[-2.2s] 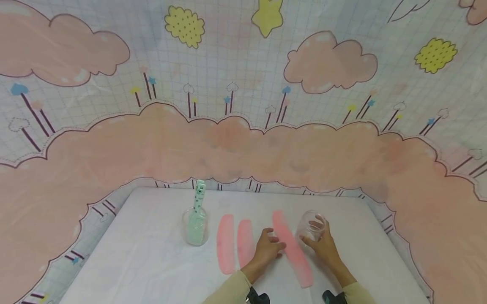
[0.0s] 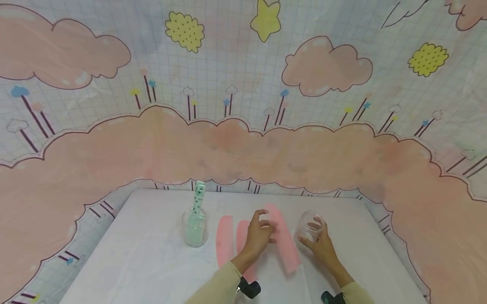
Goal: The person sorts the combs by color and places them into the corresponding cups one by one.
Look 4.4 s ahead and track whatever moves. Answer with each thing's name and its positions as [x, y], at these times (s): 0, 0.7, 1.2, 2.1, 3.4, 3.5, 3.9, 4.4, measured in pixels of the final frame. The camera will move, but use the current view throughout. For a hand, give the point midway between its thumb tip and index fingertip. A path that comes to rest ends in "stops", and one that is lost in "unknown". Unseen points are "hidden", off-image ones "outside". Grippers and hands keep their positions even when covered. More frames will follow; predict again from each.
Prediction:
pink comb: [285, 241] [280, 227] [282, 215] [297, 201] [311, 197] [311, 198] [311, 204] [312, 210]
left hand: [267, 218] [265, 208] [268, 197] [283, 187] [300, 187] [300, 189] [300, 194] [304, 198]

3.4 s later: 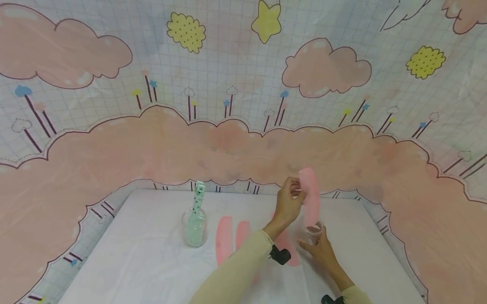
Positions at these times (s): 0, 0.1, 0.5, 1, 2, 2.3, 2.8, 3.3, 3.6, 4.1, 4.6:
pink comb: [310, 198] [310, 198] [310, 204] [311, 210] [310, 219] stops
left hand: [300, 187] [299, 189] [299, 194] [304, 198] [302, 206] [302, 206] [298, 205] [287, 204] [281, 206] [268, 210] [265, 216]

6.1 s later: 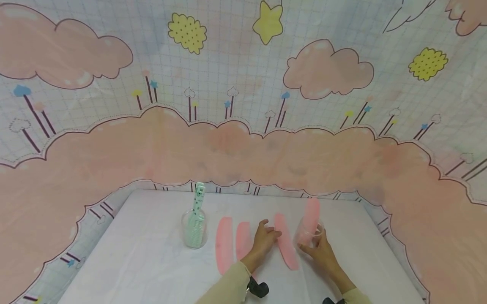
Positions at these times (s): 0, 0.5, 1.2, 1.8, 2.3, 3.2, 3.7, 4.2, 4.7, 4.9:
pink comb: [285, 241] [289, 250] [288, 250] [282, 241] [277, 236] [272, 219] [273, 211] [279, 205] [288, 202] [292, 202]
left hand: [270, 225] [277, 235] [278, 234] [272, 225] [265, 219] [260, 205] [262, 199] [268, 193] [277, 192] [280, 191]

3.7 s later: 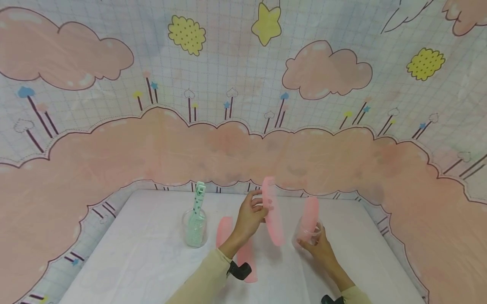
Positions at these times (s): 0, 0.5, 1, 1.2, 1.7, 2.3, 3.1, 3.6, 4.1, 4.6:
pink comb: [272, 211] [278, 205] [286, 202] [291, 201] [300, 203] [306, 200] [310, 204] [312, 209] [311, 215] [311, 219]
left hand: [262, 199] [267, 193] [276, 192] [279, 191] [288, 191] [294, 188] [299, 194] [302, 200] [301, 206] [300, 211]

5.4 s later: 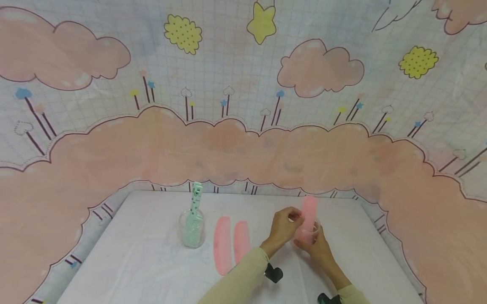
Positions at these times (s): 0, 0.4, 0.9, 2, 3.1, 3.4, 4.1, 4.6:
pink comb: [241, 245] [241, 245] [241, 245] [241, 245] [247, 246] [249, 244] [250, 241] [252, 241]
left hand: [297, 216] [293, 210] [277, 206] [238, 219] [234, 232] [236, 231] [241, 227] [248, 229]
right hand: [300, 230] [297, 220] stops

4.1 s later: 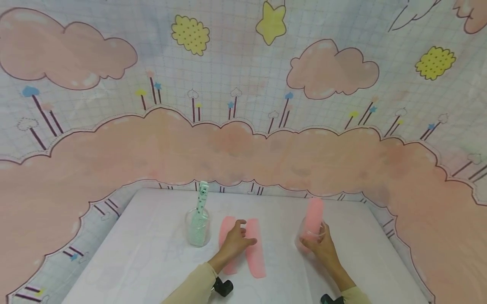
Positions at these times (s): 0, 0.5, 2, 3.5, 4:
pink comb: [255, 248] [257, 248] [259, 247] [265, 218] [283, 210]
left hand: [246, 231] [254, 233] [255, 228] [256, 208] [273, 201]

